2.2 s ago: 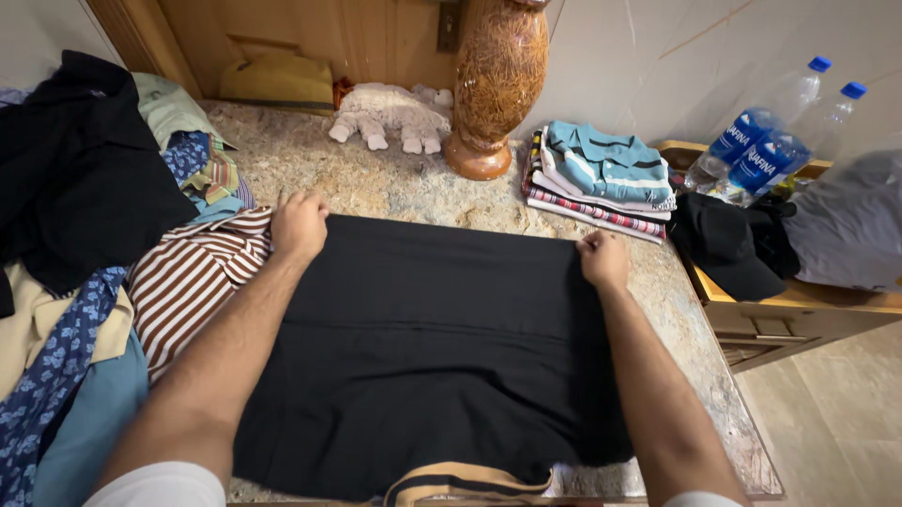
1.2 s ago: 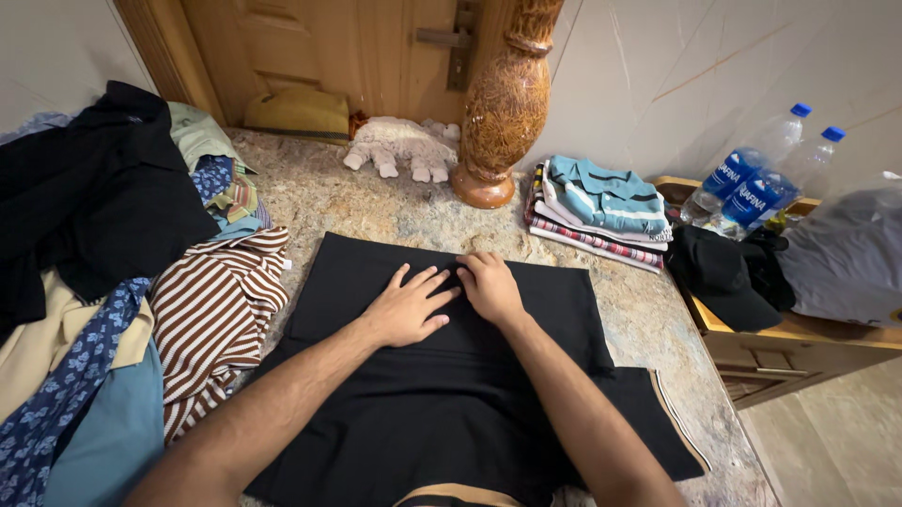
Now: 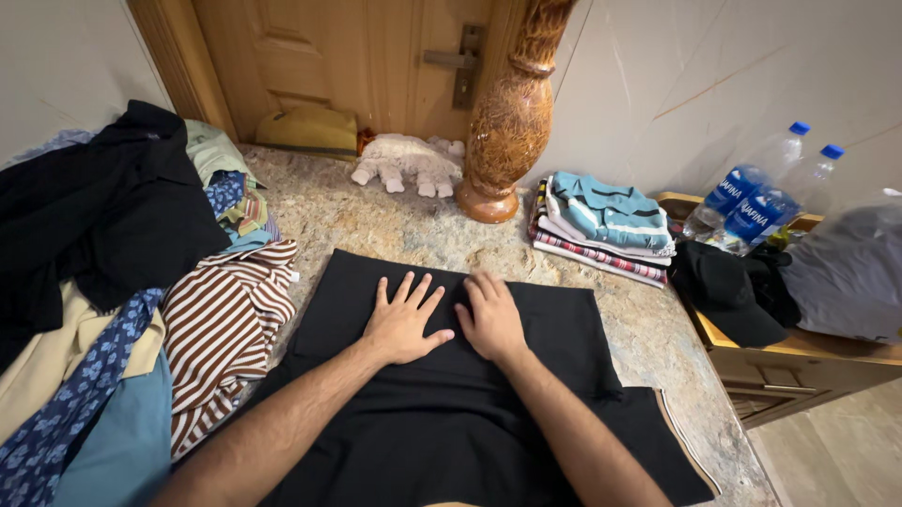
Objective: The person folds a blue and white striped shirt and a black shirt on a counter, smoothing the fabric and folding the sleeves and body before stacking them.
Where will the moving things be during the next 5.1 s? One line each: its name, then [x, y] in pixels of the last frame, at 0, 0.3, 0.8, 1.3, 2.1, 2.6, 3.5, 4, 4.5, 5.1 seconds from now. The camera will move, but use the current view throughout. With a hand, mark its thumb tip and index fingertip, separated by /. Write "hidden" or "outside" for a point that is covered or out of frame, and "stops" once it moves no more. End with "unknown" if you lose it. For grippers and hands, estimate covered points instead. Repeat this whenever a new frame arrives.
black polo shirt with tan collar: [451, 387] [450, 381] [438, 377] [438, 380] [447, 399] [452, 373] [458, 339] [457, 347] [458, 360] [454, 353]
left hand: [449, 337]/[439, 288] [429, 313]/[417, 275] [416, 317]/[411, 291] [415, 324]/[409, 294] [389, 301]/[366, 265] [406, 285]/[385, 248] [416, 284]/[399, 248] [434, 319]/[428, 279] [413, 403]/[420, 347] [403, 303]/[385, 262]
right hand: [456, 310]/[465, 282] [452, 309]/[459, 284] [408, 266]/[409, 260] [390, 268]/[398, 265] [572, 320]/[603, 299] [542, 304]/[571, 279] [524, 294]/[551, 269] [551, 335]/[573, 298] [538, 404]/[558, 351] [552, 323]/[581, 295]

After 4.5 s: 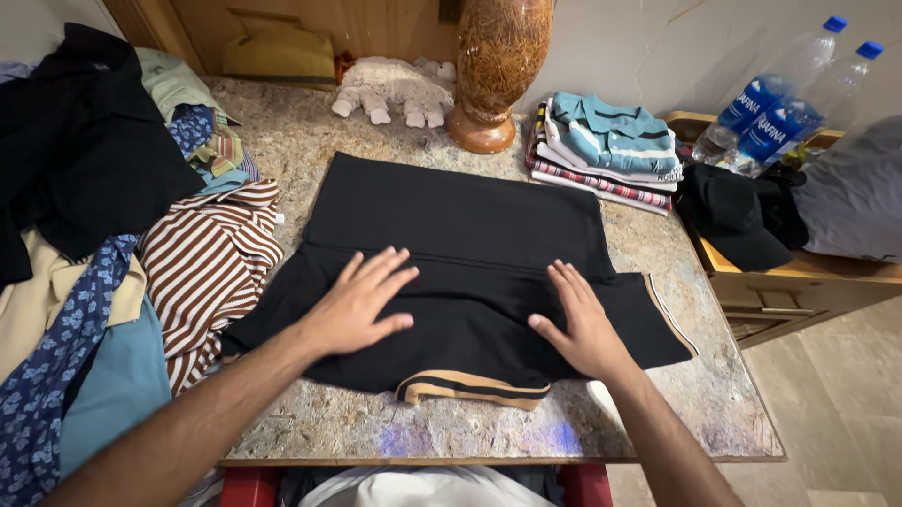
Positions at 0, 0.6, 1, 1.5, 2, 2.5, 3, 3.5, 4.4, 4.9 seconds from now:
black polo shirt with tan collar: [451, 279] [449, 273] [429, 272] [445, 271] [445, 266] [437, 268] [422, 261] [425, 257] [451, 272] [464, 268]
left hand: [407, 322]/[411, 267] [393, 224]/[371, 182] [523, 286]/[533, 245] [589, 352]/[599, 310] [561, 219]/[558, 231] [568, 258]/[556, 234] [564, 254]/[557, 236] [564, 258]/[569, 229] [456, 232]/[455, 202] [303, 245]/[267, 216]
right hand: [532, 317]/[553, 265] [549, 239]/[579, 210] [645, 306]/[680, 309] [652, 315]/[680, 305] [627, 253]/[630, 226] [590, 312]/[598, 304] [581, 277]/[602, 244] [537, 307]/[580, 262] [510, 268]/[552, 224] [348, 253]/[377, 203]

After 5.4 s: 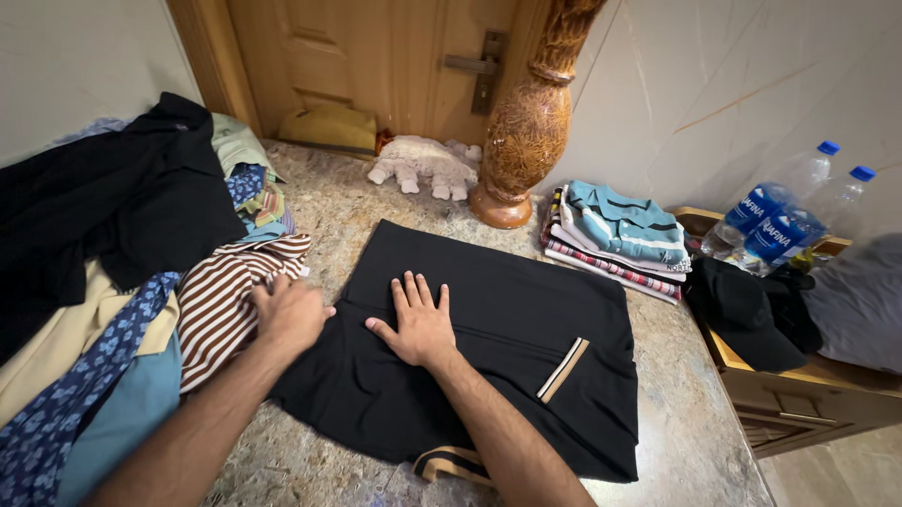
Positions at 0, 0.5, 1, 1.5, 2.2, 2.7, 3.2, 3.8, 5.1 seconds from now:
black polo shirt with tan collar: [472, 352] [467, 353] [467, 351] [472, 357] [482, 358] [485, 356] [486, 352] [499, 351] [466, 348]
left hand: [334, 313]/[314, 303] [336, 321]/[314, 324] [335, 316]/[316, 304] [300, 363]/[294, 328] [299, 273]/[300, 265] [319, 350]/[332, 337] [386, 287]/[384, 277] [371, 301]/[372, 281] [643, 470]/[638, 451]
right hand: [368, 323]/[398, 279] [365, 322]/[395, 280] [366, 323]/[394, 281] [367, 324]/[394, 282] [422, 283]/[423, 278] [377, 379]/[396, 364] [407, 349]/[418, 337] [421, 352]/[433, 324] [616, 320]/[631, 328]

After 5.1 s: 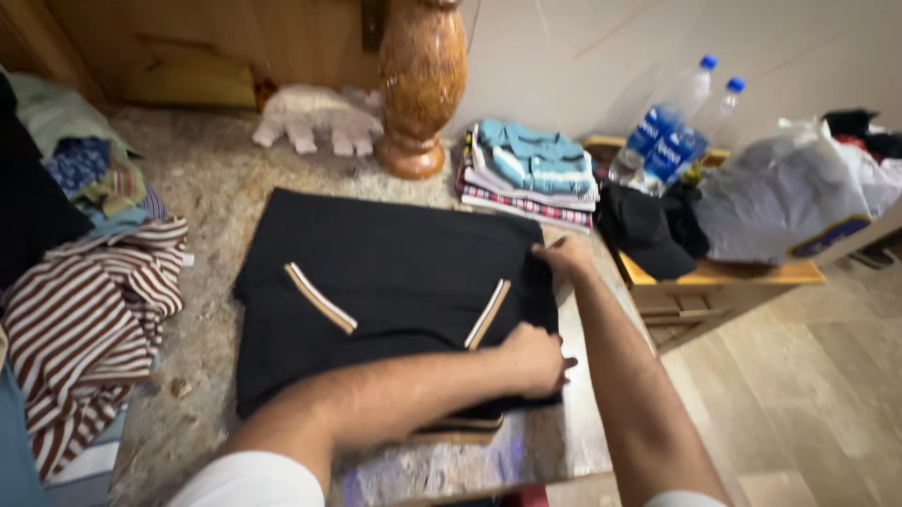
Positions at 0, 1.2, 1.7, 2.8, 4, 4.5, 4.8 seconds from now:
black polo shirt with tan collar: [397, 303] [393, 309] [381, 311] [382, 304] [397, 316] stops
left hand: [566, 384]/[562, 367] [528, 366]/[531, 360] [474, 369]/[471, 364] [426, 360]/[426, 353] [342, 362]/[366, 317] [363, 378]/[394, 343] [377, 338]/[380, 324]
right hand: [537, 250]/[551, 255] [507, 224]/[503, 219] [462, 228]/[460, 220] [410, 226]/[438, 199] [365, 228]/[358, 214] [370, 240]/[366, 211] [364, 237]/[366, 203]

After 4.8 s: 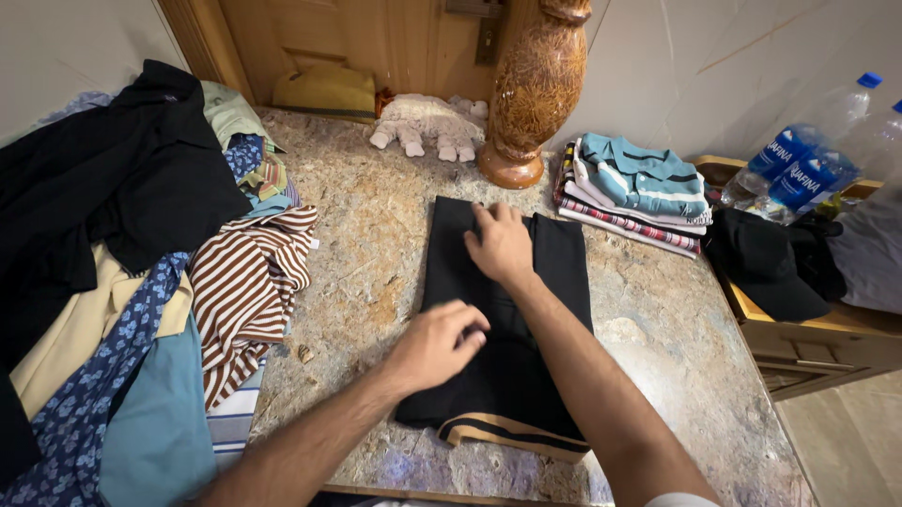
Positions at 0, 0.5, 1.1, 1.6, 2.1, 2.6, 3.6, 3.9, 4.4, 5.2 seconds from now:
black polo shirt with tan collar: [499, 324] [503, 335] [505, 330] [508, 261] [508, 260] [491, 279] [492, 283] [496, 280] stops
left hand: [478, 341]/[481, 327] [434, 322]/[458, 303] [404, 382]/[440, 381] [433, 222]/[436, 224] [449, 259]/[429, 231] [433, 262]/[409, 227] [450, 231]/[443, 228] [455, 237]/[437, 222] [458, 222]/[450, 218] [432, 225]/[435, 224]
right hand: [468, 243]/[474, 211] [492, 256]/[492, 224] [603, 430]/[564, 396] [591, 265]/[583, 253] [580, 281]/[593, 263] [567, 286]/[576, 268] [576, 234]/[578, 232] [557, 249]/[573, 247] [547, 232]/[556, 231] [562, 257]/[567, 252]

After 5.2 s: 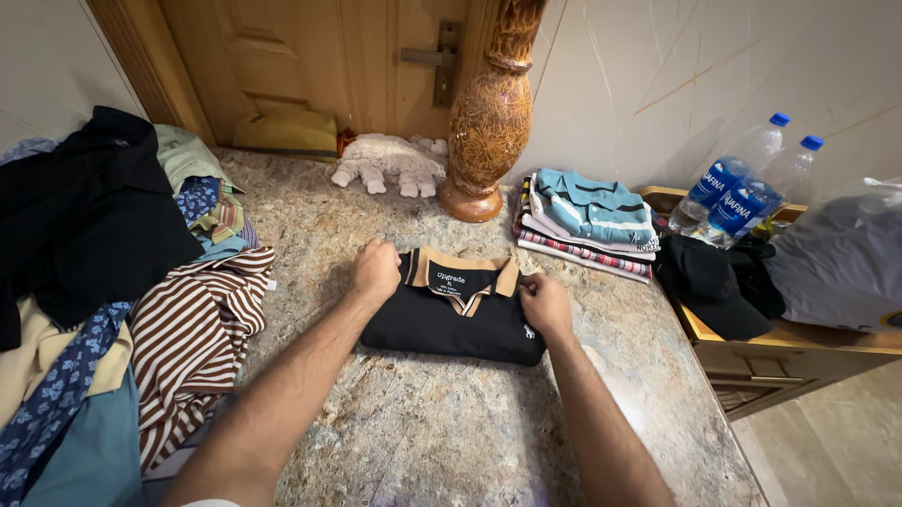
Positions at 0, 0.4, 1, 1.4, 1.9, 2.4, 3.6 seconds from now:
black polo shirt with tan collar: [455, 310] [453, 311] [449, 319] [450, 316] [444, 316] [465, 327] [589, 210]
left hand: [392, 264]/[395, 263] [397, 262]/[387, 256] [403, 286]/[387, 259] [417, 355]/[412, 305] [394, 318]/[360, 284] [413, 319]/[414, 282] [560, 217]/[543, 200]
right hand: [521, 289]/[526, 284] [526, 292]/[535, 290] [519, 295]/[536, 283] [479, 340]/[511, 302] [507, 332]/[533, 335] [535, 343]/[543, 315] [645, 231]/[644, 227]

